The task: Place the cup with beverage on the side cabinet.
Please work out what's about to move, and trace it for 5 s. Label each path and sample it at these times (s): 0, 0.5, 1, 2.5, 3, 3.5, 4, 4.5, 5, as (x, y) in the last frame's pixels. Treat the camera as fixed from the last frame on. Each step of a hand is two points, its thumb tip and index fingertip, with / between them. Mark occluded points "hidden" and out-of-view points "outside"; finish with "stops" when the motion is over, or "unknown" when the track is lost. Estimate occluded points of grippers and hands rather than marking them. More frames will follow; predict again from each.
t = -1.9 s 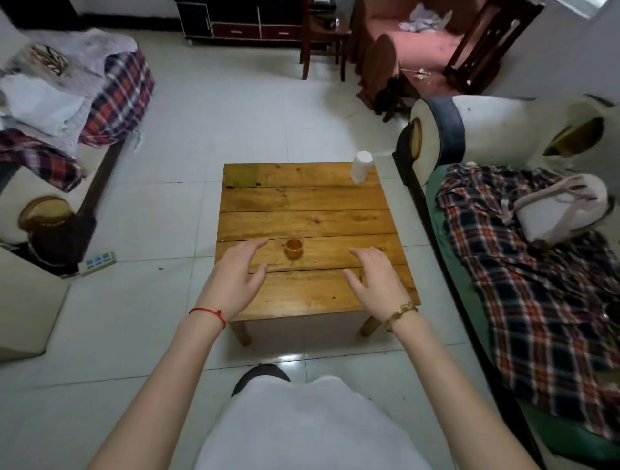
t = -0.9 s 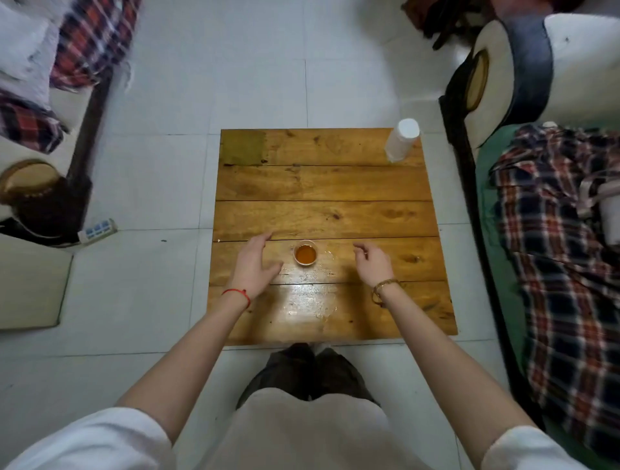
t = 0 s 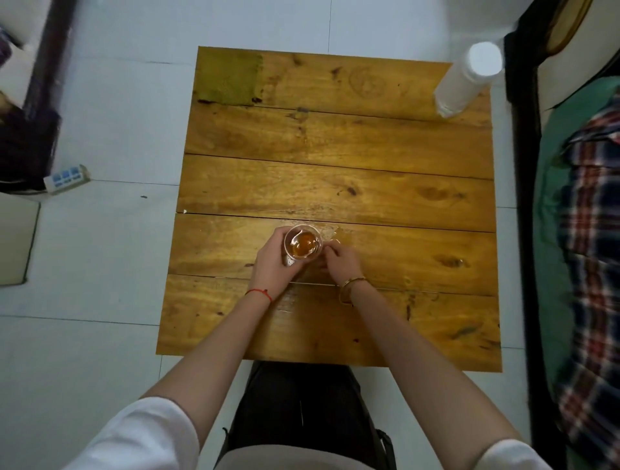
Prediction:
clear glass cup with tea: (303, 243) (284, 243) (193, 359) outside outside outside outside outside outside
left hand: (314, 259)/(299, 231) (295, 274)/(273, 231) (205, 452)/(144, 361) unknown
right hand: (325, 248)/(315, 249) (318, 253)/(304, 257) (261, 363)/(239, 362) outside outside outside outside outside outside

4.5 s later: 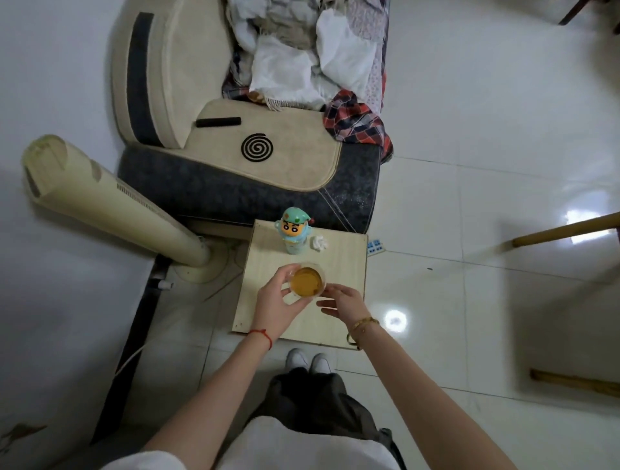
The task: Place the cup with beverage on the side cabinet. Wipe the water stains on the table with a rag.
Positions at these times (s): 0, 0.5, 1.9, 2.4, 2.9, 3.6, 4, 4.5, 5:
clear glass cup with tea: (307, 281) (311, 287) (309, 294) (309, 294) (309, 294) hidden hidden hidden hidden
left hand: (314, 298)/(302, 268) (315, 299)/(308, 277) (312, 303)/(316, 269) (408, 345)/(425, 308) outside outside outside outside outside
right hand: (330, 290)/(318, 289) (327, 295)/(320, 294) (380, 312)/(394, 290) (526, 408)/(547, 381) outside outside outside outside outside

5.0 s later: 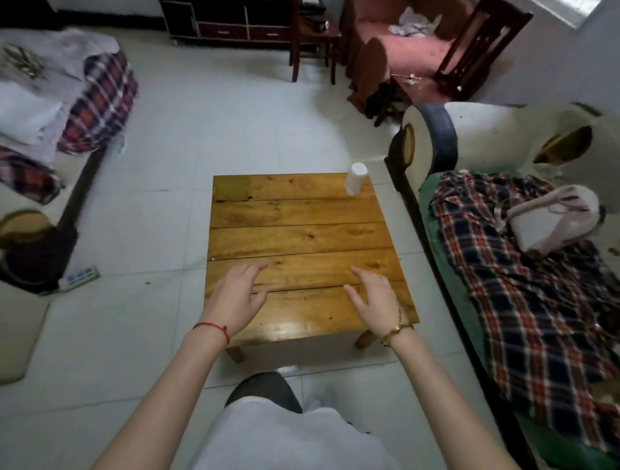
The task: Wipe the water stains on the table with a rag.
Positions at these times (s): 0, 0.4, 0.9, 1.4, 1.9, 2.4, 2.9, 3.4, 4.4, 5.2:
olive green rag: (232, 188) (232, 188) (232, 188) (232, 190) (233, 192) (245, 203) (284, 233) (347, 258) (309, 264) (318, 232)
left hand: (270, 287)/(268, 260) (245, 249)/(240, 235) (212, 171)/(211, 171) (218, 190)/(212, 191) (219, 189)/(216, 192) (237, 196)/(238, 194) (272, 225)/(273, 223) (283, 284)/(280, 270) (269, 266)/(264, 251) (268, 264)/(263, 249)
right hand: (345, 284)/(352, 266) (317, 240)/(319, 237) (266, 171)/(267, 177) (249, 186)/(254, 190) (242, 185)/(243, 189) (255, 196)/(249, 205) (293, 228)/(289, 231) (349, 260)/(348, 250) (298, 269)/(299, 254) (304, 230)/(310, 218)

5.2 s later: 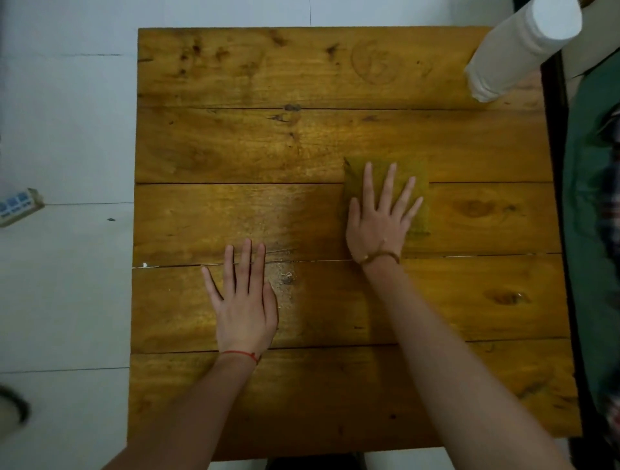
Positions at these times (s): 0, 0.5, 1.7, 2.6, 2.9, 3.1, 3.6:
olive green rag: (387, 197) (408, 236) (407, 281) (326, 346) (332, 342) (331, 340) (275, 238)
left hand: (266, 284)/(256, 246) (264, 283)/(255, 247) (266, 327)/(255, 290) (294, 351)/(280, 341) (297, 351)/(286, 344) (294, 354)/(291, 338) (230, 232)/(238, 226)
right hand: (357, 200)/(373, 168) (381, 242)/(395, 210) (379, 287)/(392, 253) (381, 345)/(389, 339) (348, 360)/(353, 373) (348, 358)/(351, 360) (307, 229)/(319, 217)

